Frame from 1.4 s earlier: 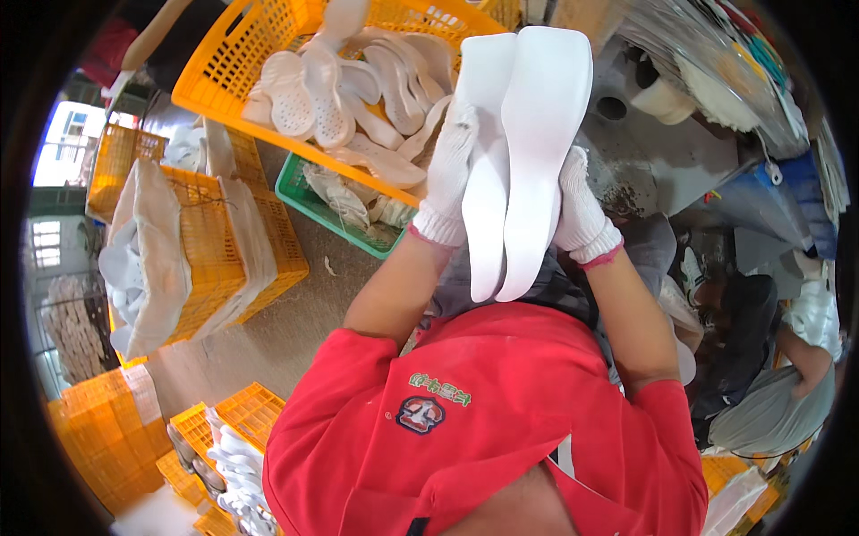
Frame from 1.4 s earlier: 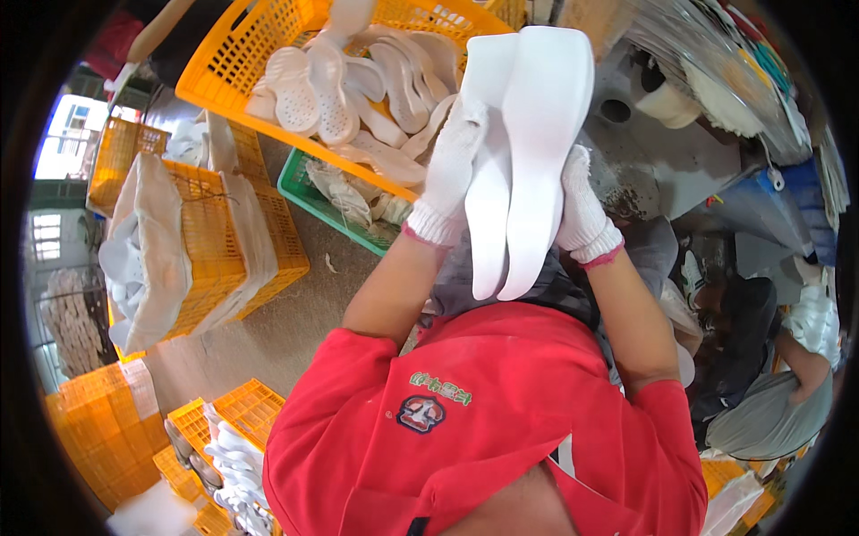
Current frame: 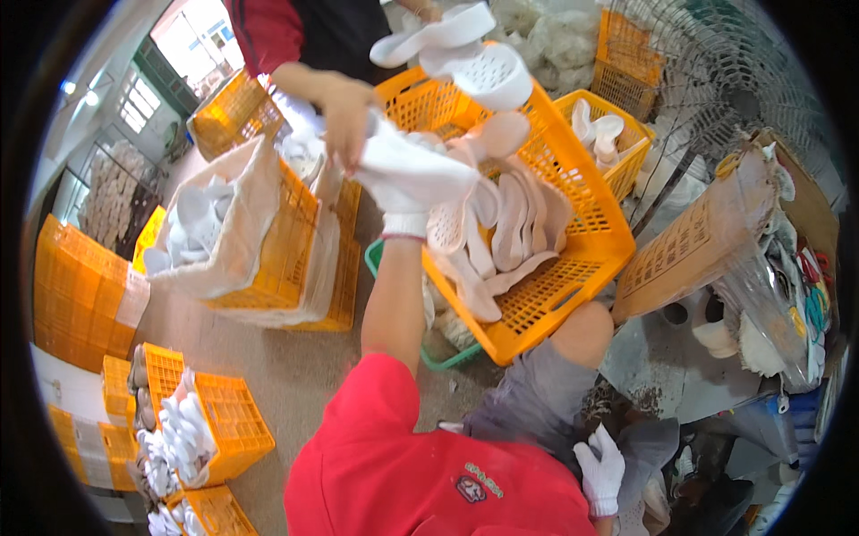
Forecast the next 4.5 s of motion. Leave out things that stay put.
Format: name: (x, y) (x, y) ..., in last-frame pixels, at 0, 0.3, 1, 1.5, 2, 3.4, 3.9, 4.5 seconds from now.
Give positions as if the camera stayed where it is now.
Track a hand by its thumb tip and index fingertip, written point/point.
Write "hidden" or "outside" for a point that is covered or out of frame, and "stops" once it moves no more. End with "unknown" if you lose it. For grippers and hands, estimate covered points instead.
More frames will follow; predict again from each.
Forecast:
bunch of white wedge shoe soles: hidden hidden (488, 79) (653, 398) (657, 395) (665, 379) (661, 384) (641, 406)
left hand: (350, 150)/(387, 125) (395, 111)/(378, 85) (458, 81)/(448, 48) (614, 420)/(639, 372) (643, 420)/(661, 373) (653, 405)/(674, 360) (666, 391)/(684, 355) (626, 391)/(644, 365)
right hand: (578, 447)/(598, 424) (583, 426)/(601, 405) (467, 126)/(504, 90) (631, 420)/(686, 375) (664, 403)/(677, 377) (674, 381)/(679, 367) (688, 377)/(684, 368) (694, 424)/(681, 393)

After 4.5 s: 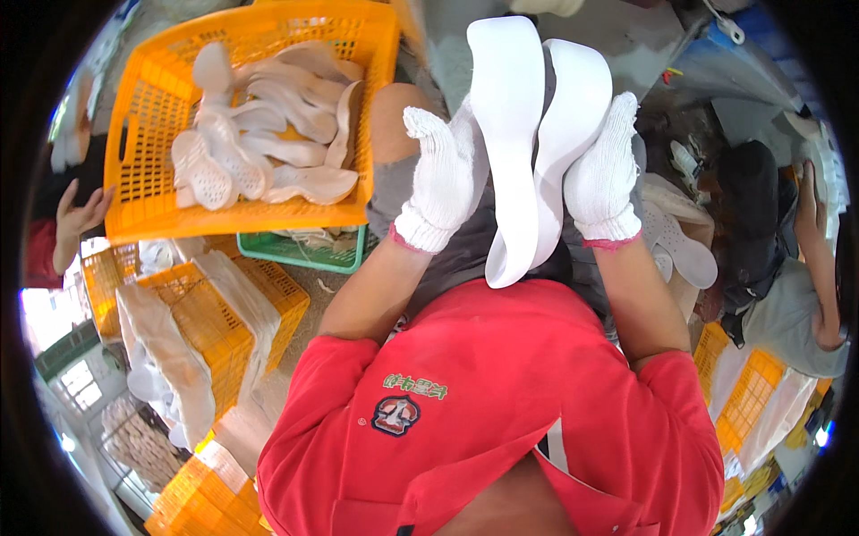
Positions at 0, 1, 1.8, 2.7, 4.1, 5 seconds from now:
bunch of white wedge shoe soles: (534, 134) (477, 152) (549, 103) (184, 227) hidden hidden
large orange plastic basket: (252, 123) (252, 123) (252, 123) (252, 123) (243, 125) (243, 173)
left hand: (493, 134)/(490, 90) (443, 143)/(439, 105) (526, 84)/(537, 59) (182, 254)/(183, 200) (123, 155)/(118, 157) (77, 169)/(75, 167)
right hand: (628, 106)/(578, 82) (498, 151)/(497, 124) (565, 95)/(559, 82) (446, 269)/(432, 237) (615, 181)/(612, 172) (597, 157)/(596, 146)

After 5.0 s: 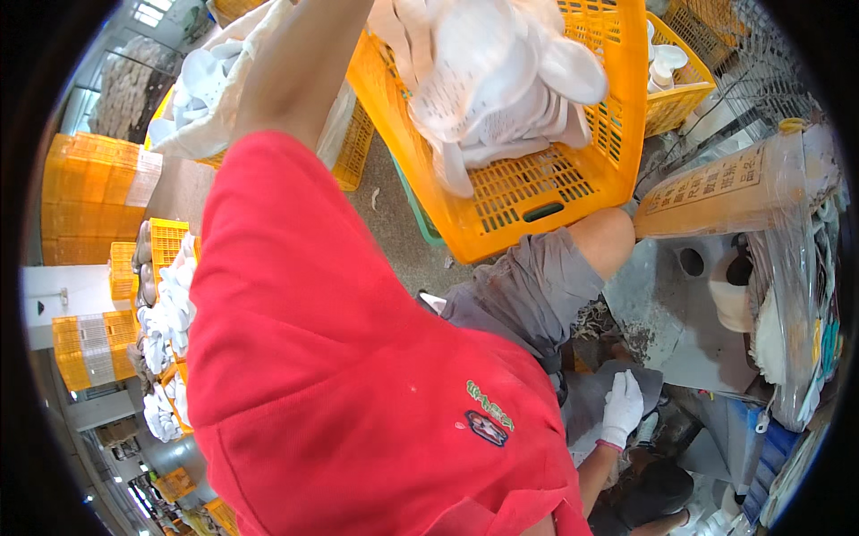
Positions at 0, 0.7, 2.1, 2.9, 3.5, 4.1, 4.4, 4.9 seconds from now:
large orange plastic basket: (503, 114) (484, 99) (489, 80) stops
white perforated shoe sole: hidden hidden (543, 131) (651, 382) (701, 354) (690, 385) (718, 368) (669, 339)
left hand: outside outside (555, 134)/(562, 132) (663, 344)/(667, 340) (708, 311)/(705, 307) (703, 357)/(699, 355) (719, 340)/(717, 344) (679, 348)/(685, 334)
right hand: (621, 378)/(627, 371) (612, 378)/(622, 370) (599, 348)/(634, 328) (630, 430)/(647, 425) (704, 378)/(731, 378) (693, 390)/(709, 404) (704, 382)/(729, 409) (718, 352)/(722, 349)

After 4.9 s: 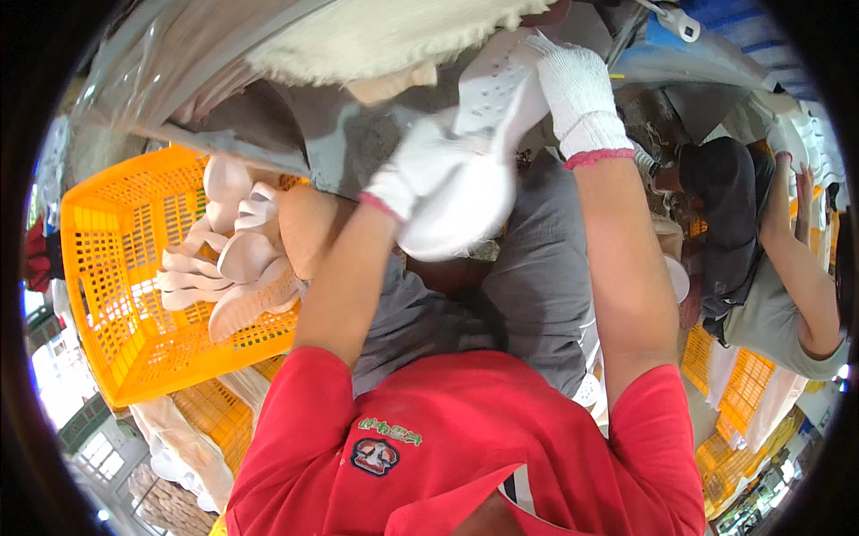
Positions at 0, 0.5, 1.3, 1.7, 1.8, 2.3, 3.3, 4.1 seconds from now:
white perforated shoe sole: (481, 145) (462, 162) (479, 192) (466, 185) (463, 166) (444, 107) (499, 192) hidden
left hand: (497, 134)/(490, 111) (446, 107)/(491, 107) (422, 77)/(468, 79) (420, 76)/(466, 74) (420, 75)/(465, 70) (388, 92)/(424, 71) (431, 92)/(458, 82) (284, 312)/(262, 265)
right hand: (531, 67)/(534, 54) (500, 234)/(466, 201) (425, 203)/(414, 116) (436, 255)/(459, 181) (431, 253)/(466, 174) (402, 159)/(426, 127) (537, 261)/(543, 231) (500, 319)/(503, 257)

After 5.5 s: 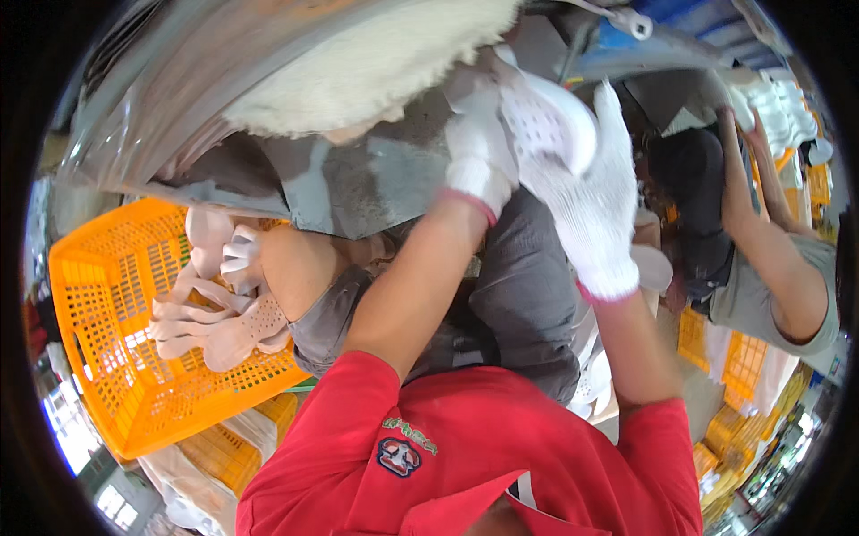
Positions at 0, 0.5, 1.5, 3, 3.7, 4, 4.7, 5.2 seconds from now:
white perforated shoe sole: (540, 114) (443, 135) (417, 157) (427, 169) (461, 224) (465, 183) hidden hidden
white perforated shoe sole: hidden hidden hidden hidden hidden hidden (246, 286) (242, 349)
left hand: (482, 88)/(494, 88) (429, 140)/(410, 123) (405, 111)/(426, 106) (376, 121)/(405, 101) (376, 131)/(412, 116) (403, 113)/(419, 113) (231, 316)/(236, 311) (195, 384)/(186, 375)
right hand: (531, 171)/(602, 105) (510, 83)/(498, 70) (410, 184)/(400, 143) (368, 182)/(381, 148) (484, 288)/(483, 254) (516, 208)/(498, 196) (540, 298)/(546, 255) (286, 307)/(270, 278)

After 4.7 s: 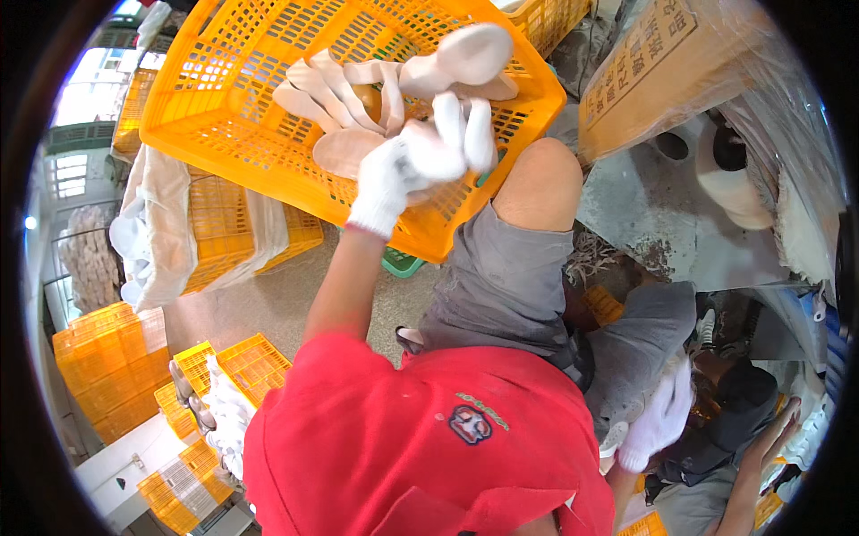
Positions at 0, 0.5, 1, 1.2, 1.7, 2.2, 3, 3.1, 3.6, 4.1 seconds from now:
white perforated shoe sole: (450, 134) (477, 191) (690, 331) (739, 305) (692, 234) (741, 295) (711, 225) (705, 230) (746, 221) (689, 221)
left hand: (406, 138)/(413, 140) (373, 157)/(367, 137) (704, 274)/(709, 272) (730, 236)/(739, 240) (677, 224)/(666, 185) (730, 246)/(732, 247) (690, 208)/(668, 175) (691, 213)/(674, 170) (716, 222)/(716, 229) (681, 165)/(701, 186)
right hand: (650, 381)/(675, 359) (556, 212)/(562, 176) (673, 387)/(701, 386) (728, 346)/(765, 341) (738, 242)/(740, 238) (727, 325)/(773, 332) (739, 253)/(749, 234) (746, 250)/(749, 235) (716, 298)/(729, 286) (679, 259)/(692, 224)

